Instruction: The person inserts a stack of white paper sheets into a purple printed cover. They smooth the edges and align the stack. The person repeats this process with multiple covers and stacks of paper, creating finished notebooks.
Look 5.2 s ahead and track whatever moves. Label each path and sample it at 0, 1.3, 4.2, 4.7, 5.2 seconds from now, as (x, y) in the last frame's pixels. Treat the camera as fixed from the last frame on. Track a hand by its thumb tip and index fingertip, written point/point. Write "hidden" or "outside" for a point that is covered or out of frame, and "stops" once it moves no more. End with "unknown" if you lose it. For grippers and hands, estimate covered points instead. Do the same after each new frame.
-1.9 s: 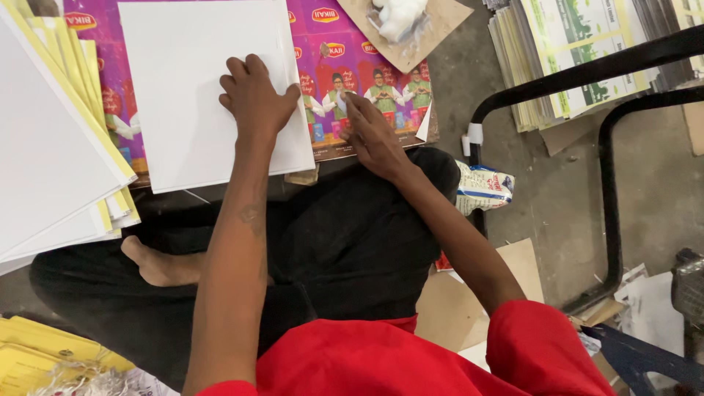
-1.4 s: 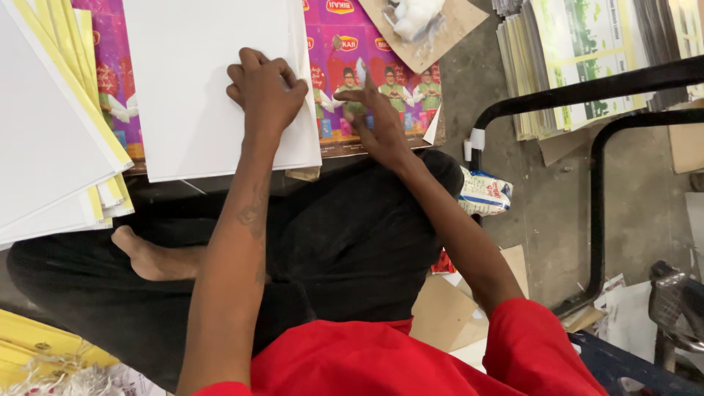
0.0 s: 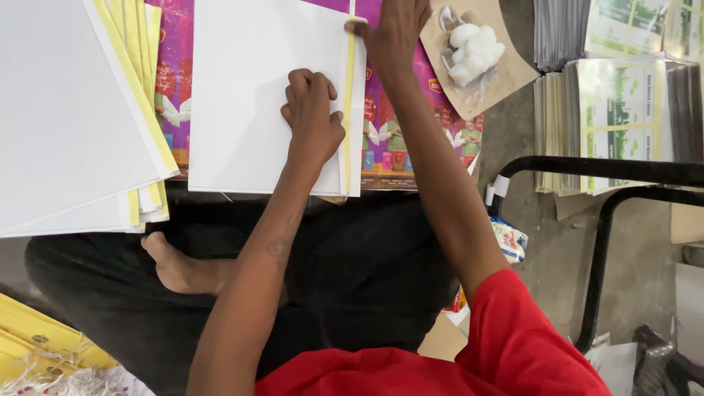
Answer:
white paper sheet with yellow edge: (273, 97) (300, 119) (32, 91) (86, 129) (86, 129)
white paper sheet with yellow edge: hidden hidden (296, 113) (290, 98) (279, 98)
left hand: (337, 121)/(330, 97) (240, 113)/(207, 97) outside (337, 108)/(348, 99) (325, 115)/(337, 99)
right hand: (348, 37)/outside (347, 187)/(375, 149) (366, 174)/(413, 145) (371, 166)/(414, 133) (391, 59)/(372, 25)

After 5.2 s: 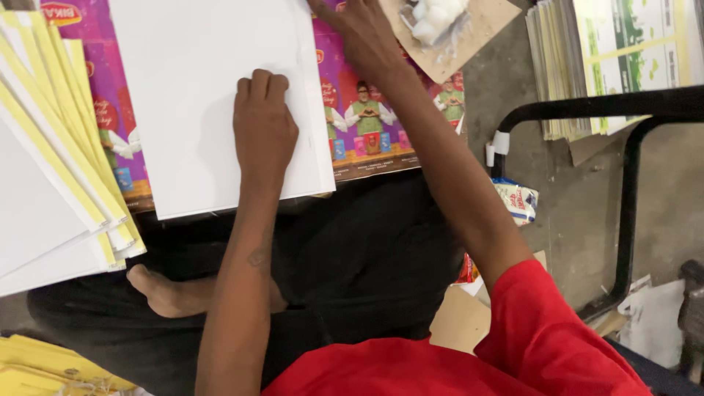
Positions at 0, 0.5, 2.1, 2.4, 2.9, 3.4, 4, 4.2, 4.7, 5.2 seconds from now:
white paper sheet with yellow edge: (220, 97) (219, 106) (230, 94) (227, 98) (224, 102) (221, 103) (229, 113) (243, 110) stops
left hand: (276, 104)/(283, 84) (274, 100)/(280, 84) (308, 104)/(299, 107) (307, 106)/(294, 101) (299, 113)/(285, 89) (297, 113)/(285, 87) (303, 105)/(293, 83) (262, 94)/(230, 73) (207, 114)/(150, 110) (201, 115)/(146, 102)
right hand: (341, 24)/outside (350, 99)/(309, 86) (393, 183)/(375, 154) (373, 152)/(392, 106) (306, 61)/outside unknown

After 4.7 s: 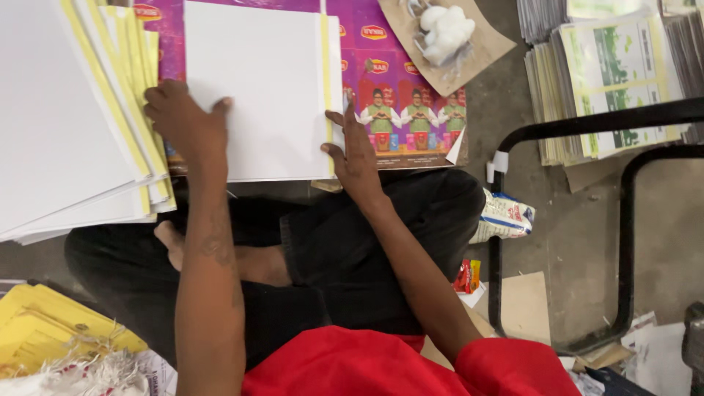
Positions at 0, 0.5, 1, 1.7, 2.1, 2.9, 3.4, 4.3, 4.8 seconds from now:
white paper sheet with yellow edge: (259, 93) (261, 91) (258, 92) (254, 99) (254, 97) (102, 92) (97, 105) (86, 135) (86, 135)
left hand: (231, 102)/(186, 94) (226, 103)/(184, 86) (229, 101)/(186, 84) (225, 104)/(182, 84) (228, 104)/(185, 88) (9, 110)/(2, 101) unknown
right hand: (324, 146)/(355, 96) (330, 136)/(363, 91) (327, 125)/(362, 87) (327, 123)/(356, 86) (316, 123)/(350, 81) (286, 151)/(339, 93) (343, 189)/(390, 130) (345, 177)/(383, 122) (463, 100)/(472, 64)

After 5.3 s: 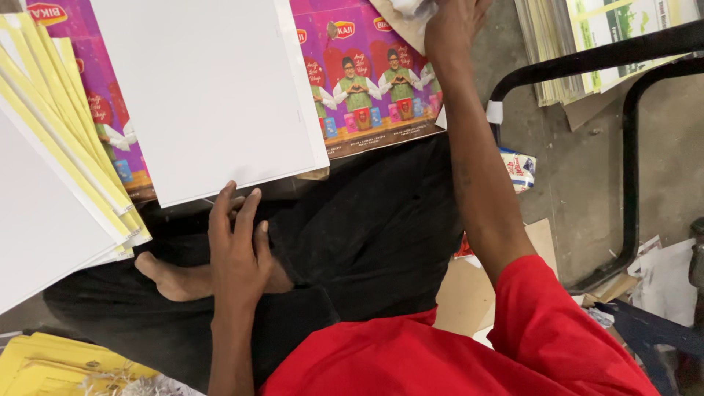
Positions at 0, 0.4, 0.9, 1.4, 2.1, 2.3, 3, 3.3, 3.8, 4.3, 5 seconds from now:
white paper sheet with yellow edge: (209, 88) (209, 88) (214, 85) (209, 92) (217, 104) (216, 93) (216, 98) (213, 101) (218, 101) (206, 102) (213, 100)
left hand: (264, 223)/(257, 191) (258, 178)/(259, 154) (261, 85)/(261, 68) (256, 91)/(256, 70) (261, 91)/(262, 74) (262, 90)/(263, 74) (268, 87)/(264, 78) (294, 84)/(266, 83) (296, 88)/(268, 82) (287, 92)/(277, 98) (285, 96)/(256, 81)

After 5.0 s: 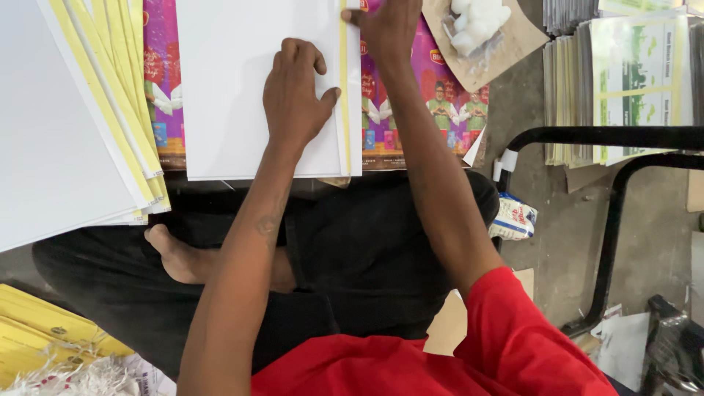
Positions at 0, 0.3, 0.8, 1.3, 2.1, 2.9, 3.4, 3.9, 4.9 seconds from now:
white paper sheet with yellow edge: (264, 79) (263, 73) (268, 82) (276, 86) (271, 73) (275, 77) (244, 136) outside (44, 135)
white paper sheet with yellow edge: hidden hidden hidden hidden hidden hidden (347, 73) (347, 73) (283, 57)
left hand: (335, 94)/(316, 73) (334, 93)/(329, 77) (336, 94)/(336, 83) (334, 97)/(341, 84) (312, 95)/(332, 78) (310, 87)/(329, 70) (138, 110)/(119, 68) outside (309, 87)/(317, 72)

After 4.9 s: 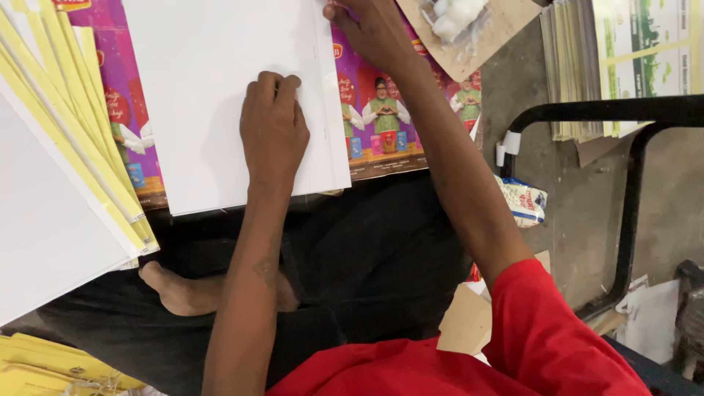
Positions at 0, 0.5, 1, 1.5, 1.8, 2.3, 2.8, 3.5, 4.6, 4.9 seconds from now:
white paper sheet with yellow edge: (240, 93) (237, 131) (234, 159) (240, 133) (234, 134) (236, 121) (237, 100) (232, 135) (244, 146) (196, 205)
left hand: (289, 101)/(294, 84) (291, 104)/(297, 83) (293, 108)/(299, 91) (311, 97)/(307, 89) (339, 99)/(306, 99) (324, 101)/(295, 90) (317, 103)/(294, 90) (319, 101)/(298, 92) (286, 80)/(297, 70) (227, 119)/(224, 100)
right hand: (331, 8)/(338, 7) (351, 122)/(329, 100) (364, 212)/(354, 185) (338, 118)/(387, 67) (329, 121)/(384, 61) (333, 104)/(376, 42) outside (339, 173)/(346, 126) (333, 128)/(386, 93) (339, 138)/(417, 77)

